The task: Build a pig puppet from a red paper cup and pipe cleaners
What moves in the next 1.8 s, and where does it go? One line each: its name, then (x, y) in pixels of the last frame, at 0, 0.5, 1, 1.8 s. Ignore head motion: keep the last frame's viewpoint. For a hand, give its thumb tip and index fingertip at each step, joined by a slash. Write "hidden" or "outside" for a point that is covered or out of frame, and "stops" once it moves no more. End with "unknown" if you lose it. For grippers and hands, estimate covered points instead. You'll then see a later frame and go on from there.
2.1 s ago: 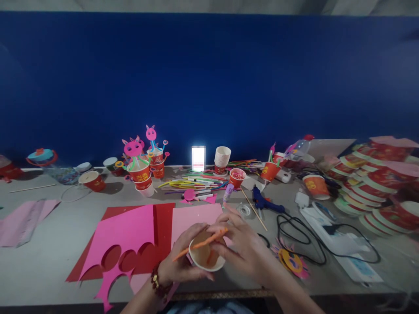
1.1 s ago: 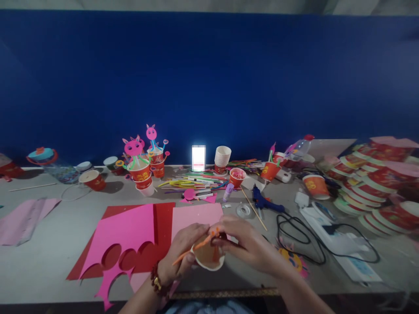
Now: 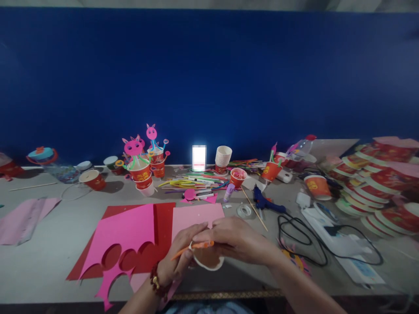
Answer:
left hand: (190, 253)/(202, 228) (187, 250)/(199, 226) (184, 250)/(197, 226) (176, 259)/(196, 229)
right hand: (205, 248)/(195, 244) (206, 249)/(192, 246) (204, 244)/(209, 248) (207, 247)/(199, 245)

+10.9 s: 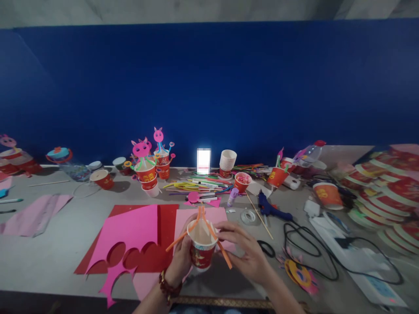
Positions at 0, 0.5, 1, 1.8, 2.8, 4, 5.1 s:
red paper cup with orange pipe cleaners: (202, 244) (200, 243) (200, 243) (202, 232) (203, 230) (205, 229) (207, 228)
left hand: (190, 228)/(200, 217) (183, 229)/(193, 218) (183, 226)/(194, 214) (209, 243)/(213, 233) (215, 240)/(214, 236) (214, 236)/(209, 237) (207, 240)/(213, 235)
right hand: (223, 250)/(216, 238) (223, 250)/(216, 242) (223, 249)/(218, 249) (219, 243)/(211, 246) (223, 245)/(215, 247) (222, 246)/(211, 242) (216, 239)/(215, 233)

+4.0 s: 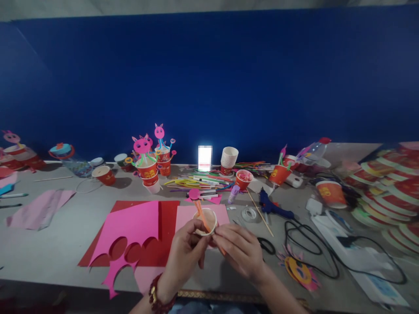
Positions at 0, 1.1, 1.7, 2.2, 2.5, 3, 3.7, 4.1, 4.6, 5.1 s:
red paper cup with orange pipe cleaners: (206, 226) (207, 224) (209, 227) (208, 241) (208, 242) (206, 244) (209, 236) (208, 233) (210, 244) (214, 247)
left hand: (214, 233)/(209, 233) (207, 236)/(213, 231) (206, 241)/(214, 241) (206, 228)/(208, 216) (214, 226)/(215, 230) (213, 226)/(215, 230) (191, 232)/(192, 200) (187, 223)/(192, 211) (196, 229)/(198, 229) (196, 234)/(199, 232)
right hand: (222, 243)/(211, 239) (217, 236)/(215, 230) (212, 240)/(217, 244) (213, 257)/(216, 258) (211, 258)/(217, 257) (213, 251)/(224, 259) (219, 256)/(221, 251) (215, 252)/(222, 252) (225, 260)/(229, 254) (233, 265)/(235, 259)

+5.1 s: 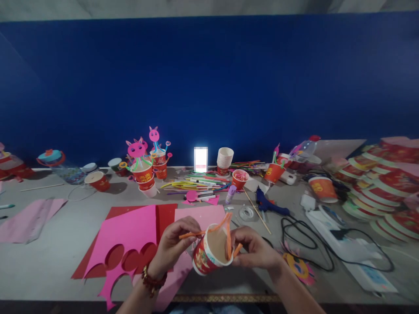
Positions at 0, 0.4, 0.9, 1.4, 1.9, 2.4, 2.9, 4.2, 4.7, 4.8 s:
red paper cup with orange pipe cleaners: (213, 249) (213, 246) (213, 246) (212, 246) (213, 251) (214, 260) (211, 253) (207, 251) stops
left hand: (195, 236)/(197, 235) (198, 239)/(199, 218) (198, 242)/(203, 224) (199, 232)/(201, 234) (200, 232)/(207, 233) (200, 234)/(205, 237) (209, 226)/(206, 232) (213, 225)/(209, 236) (215, 232)/(215, 234) (218, 237)/(214, 235)
right hand: (233, 266)/(234, 259) (230, 259)/(234, 255) (228, 256)/(232, 252) (229, 259)/(231, 255) (226, 258)/(232, 255) (229, 253)/(229, 249) (226, 254)/(227, 252) (221, 251)/(221, 253) stops

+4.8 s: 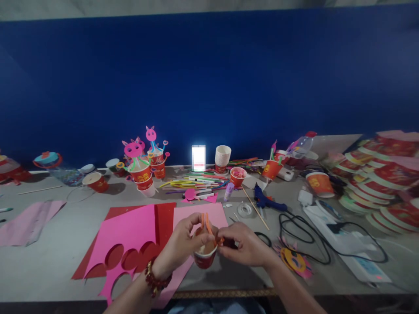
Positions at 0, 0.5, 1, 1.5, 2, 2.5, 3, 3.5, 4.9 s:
left hand: (215, 234)/(211, 232) (216, 233)/(208, 234) (216, 240)/(213, 222) (204, 224)/(204, 226) (204, 220)/(210, 221) (213, 227)/(219, 227) (209, 243)/(221, 232) (203, 247)/(222, 243) (202, 257)/(218, 245)
right hand: (220, 248)/(220, 251) (219, 247)/(221, 251) (218, 248)/(220, 251) (219, 249)/(225, 250) (217, 253)/(221, 253) (221, 257)/(216, 258) (221, 254)/(216, 257) (219, 254)/(222, 261) (220, 261)/(214, 263)

